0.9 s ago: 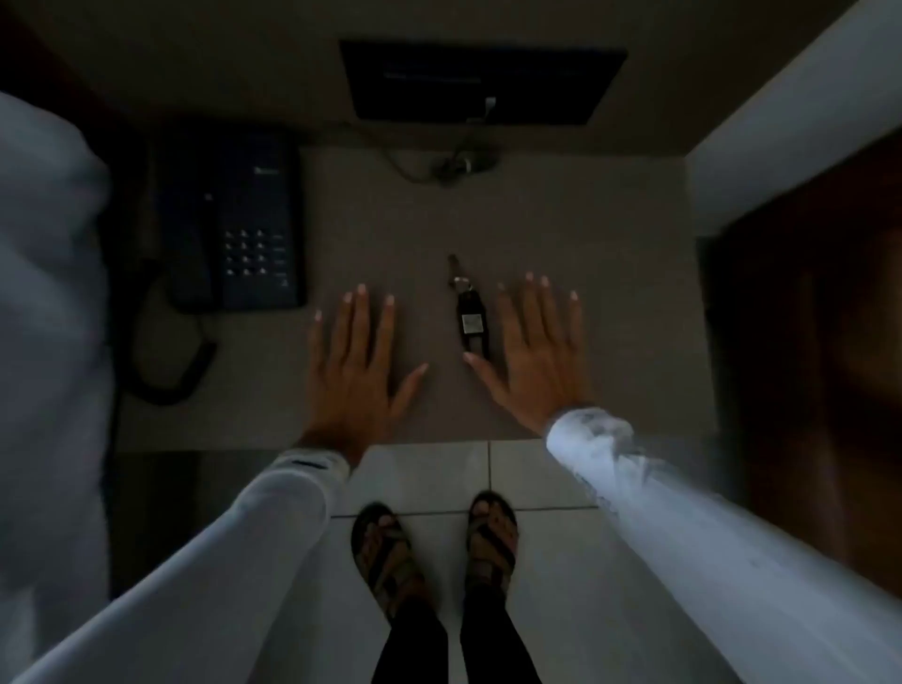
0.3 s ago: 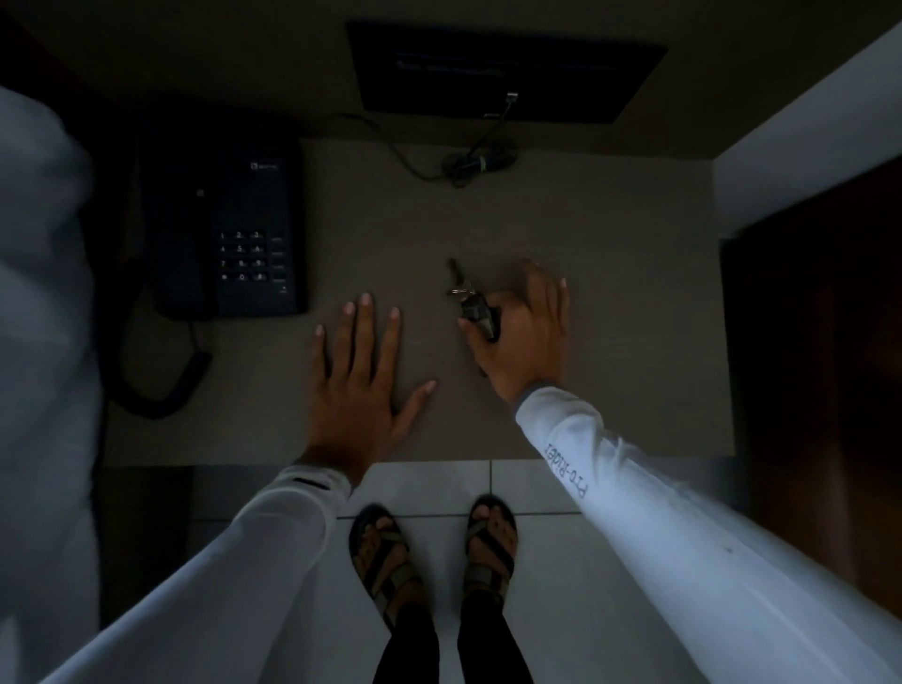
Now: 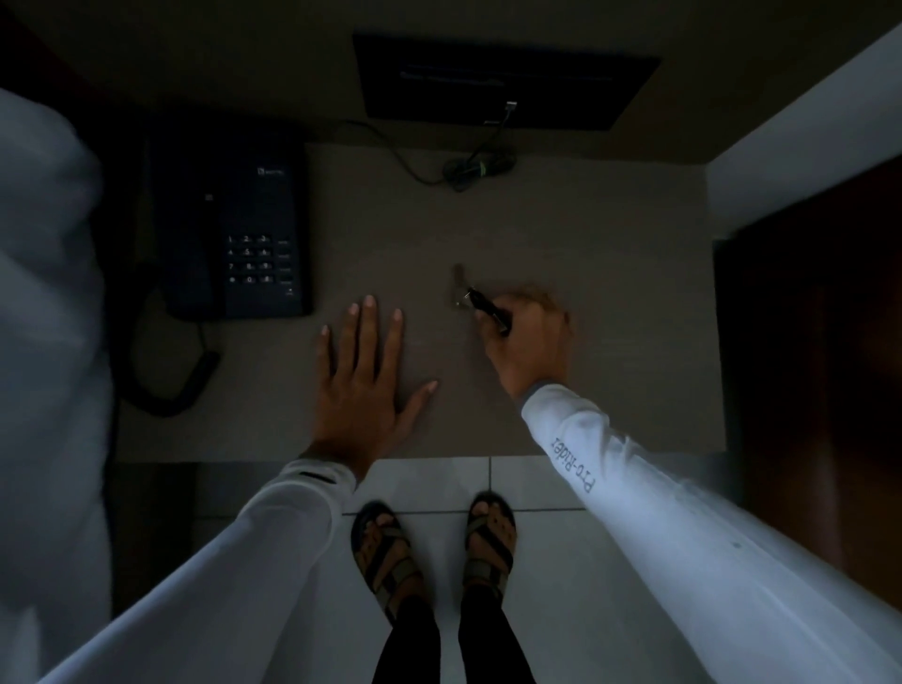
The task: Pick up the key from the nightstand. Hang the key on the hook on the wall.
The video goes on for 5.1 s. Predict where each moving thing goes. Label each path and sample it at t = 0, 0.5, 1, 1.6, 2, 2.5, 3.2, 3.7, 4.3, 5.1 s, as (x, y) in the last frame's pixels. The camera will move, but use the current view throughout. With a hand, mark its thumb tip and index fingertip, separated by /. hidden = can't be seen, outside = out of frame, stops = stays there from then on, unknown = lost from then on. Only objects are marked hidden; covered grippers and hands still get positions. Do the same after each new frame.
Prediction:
key with black key tag: (483, 306) (544, 261) hidden hidden hidden hidden hidden hidden hidden hidden
left hand: (428, 376)/(386, 311) (452, 311)/(400, 205) unknown
right hand: (484, 313)/(487, 311) (534, 255)/(544, 249) unknown

